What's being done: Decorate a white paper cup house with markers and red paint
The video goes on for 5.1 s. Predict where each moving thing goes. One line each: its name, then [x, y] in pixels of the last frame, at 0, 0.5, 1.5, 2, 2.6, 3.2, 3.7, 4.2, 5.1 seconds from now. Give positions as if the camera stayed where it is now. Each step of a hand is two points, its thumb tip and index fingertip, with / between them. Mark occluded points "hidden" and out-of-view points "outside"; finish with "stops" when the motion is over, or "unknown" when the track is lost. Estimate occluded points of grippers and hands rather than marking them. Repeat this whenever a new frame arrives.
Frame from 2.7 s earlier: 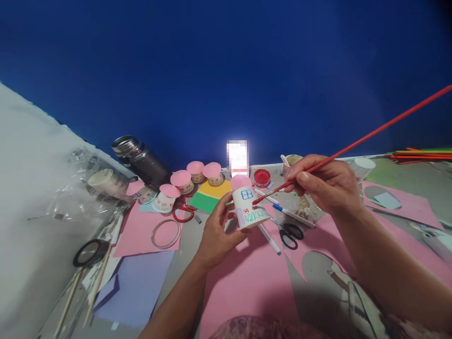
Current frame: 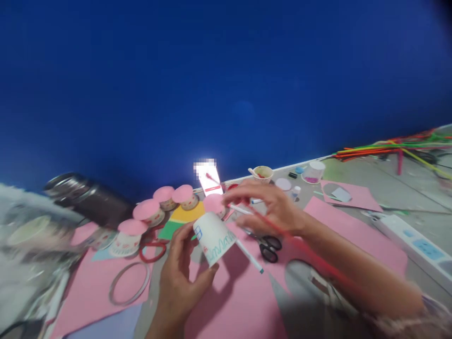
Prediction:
long red paintbrush: [275, 229] [288, 228] [291, 203] [287, 210] [285, 213] [286, 211] [285, 213] [287, 212] [292, 206]
left hand: [211, 255]/[193, 224] [207, 257]/[194, 223] [212, 261]/[202, 225] [213, 264]/[205, 225] [215, 266]/[207, 225] [216, 264]/[207, 225] stops
right hand: [230, 223]/[221, 205] [263, 220]/[258, 226] [257, 216]/[258, 218] [254, 223]/[255, 223] [251, 227]/[253, 228] [254, 225]/[255, 224] [251, 225]/[252, 226] [251, 228]/[253, 227] [260, 219]/[260, 215]

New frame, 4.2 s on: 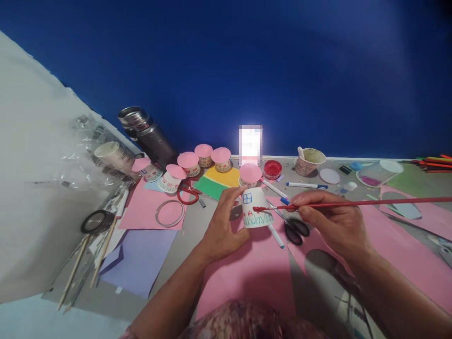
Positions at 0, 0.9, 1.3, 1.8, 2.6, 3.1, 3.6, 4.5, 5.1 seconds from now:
long red paintbrush: [355, 203] [362, 198] [365, 197] [366, 198] [369, 197] [372, 198] [375, 197] [378, 197] [373, 199]
right hand: [297, 205]/[296, 205] [309, 200]/[307, 197] [312, 200]/[308, 197] [309, 201]/[307, 199] [313, 199]/[309, 197] [312, 199]/[309, 197] [317, 198]/[312, 196] [319, 200]/[314, 198] [320, 202]/[316, 198]

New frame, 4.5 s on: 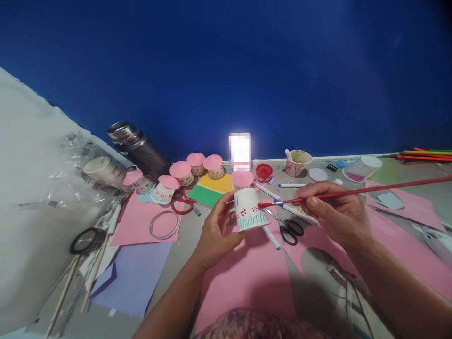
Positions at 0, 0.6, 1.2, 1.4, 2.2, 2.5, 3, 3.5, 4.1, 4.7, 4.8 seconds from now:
white paper cup with house drawings: [249, 209] [250, 209] [251, 210] [250, 210] [249, 209] [257, 215] [262, 222] [249, 213] stops
long red paintbrush: [355, 192] [351, 194] [350, 196] [351, 196] [361, 192] [343, 244] [298, 250] [349, 205] [344, 206] [345, 203] [346, 202]
left hand: [248, 231]/[237, 194] [248, 231]/[237, 195] [247, 232]/[238, 195] [247, 233]/[238, 196] [250, 231]/[238, 192] [259, 241]/[247, 198] [258, 248]/[248, 198] [243, 235]/[241, 197] [246, 238]/[243, 198] stops
right hand: [305, 199]/[302, 197] [306, 201]/[303, 198] [304, 203]/[301, 200] [303, 202]/[300, 199] [313, 191]/[308, 188] [284, 221]/[280, 191] [268, 249]/[261, 198] [314, 202]/[295, 200] [302, 207]/[288, 211] [305, 206]/[290, 210] [306, 205]/[292, 209]

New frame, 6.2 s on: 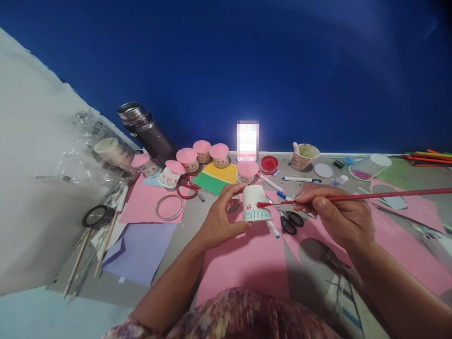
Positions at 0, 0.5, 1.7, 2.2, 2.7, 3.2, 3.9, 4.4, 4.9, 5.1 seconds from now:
long red paintbrush: [355, 197] [356, 197] [366, 190] [367, 189] [368, 189] [370, 189] [376, 180] stops
right hand: [312, 198]/[296, 202] [313, 197]/[297, 202] [323, 193]/[309, 196] [322, 192]/[307, 195] [323, 192]/[308, 195] [325, 191]/[309, 195] [328, 181]/[315, 189] [320, 182]/[310, 191] stops

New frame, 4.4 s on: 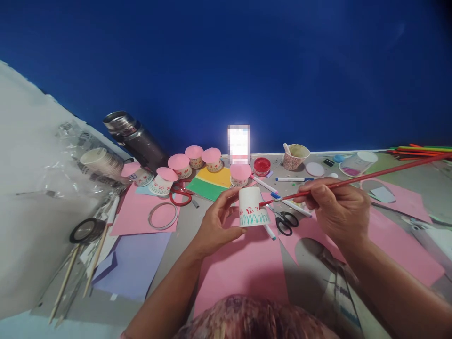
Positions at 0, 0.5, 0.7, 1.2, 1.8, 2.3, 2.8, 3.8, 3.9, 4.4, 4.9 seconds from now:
long red paintbrush: [356, 180] [356, 179] [357, 179] [359, 178] [356, 178] [356, 178] [358, 189] [354, 191] [355, 192] [356, 189] [357, 188]
right hand: [308, 183]/[300, 192] [307, 183]/[298, 194] [306, 182]/[297, 193] [311, 181]/[302, 194] [305, 185]/[297, 195] [305, 185]/[297, 196] [314, 191]/[303, 194] [315, 196]/[302, 200] stops

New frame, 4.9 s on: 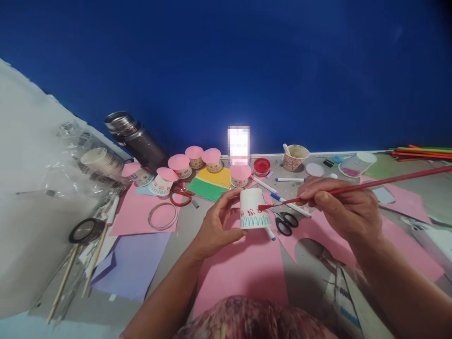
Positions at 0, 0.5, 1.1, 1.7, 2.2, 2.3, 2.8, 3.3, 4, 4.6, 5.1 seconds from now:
white paper cup with house drawings: [254, 209] [255, 209] [253, 208] [259, 211] [251, 210] [247, 205] [244, 203] [247, 206] stops
long red paintbrush: [356, 187] [358, 188] [361, 187] [305, 236] [325, 238] [360, 218] [350, 191] [343, 194] stops
left hand: [250, 233]/[243, 192] [251, 233]/[245, 192] [250, 232]/[243, 190] [255, 240]/[248, 191] [247, 230]/[246, 192] [244, 226]/[241, 191] [242, 223]/[236, 188] [246, 224]/[240, 191] stops
right hand: [315, 195]/[303, 199] [314, 193]/[301, 198] [319, 194]/[305, 198] [266, 243]/[262, 189] [282, 217]/[273, 197] [308, 194]/[294, 198] [305, 193]/[296, 192] [300, 197]/[289, 203] stops

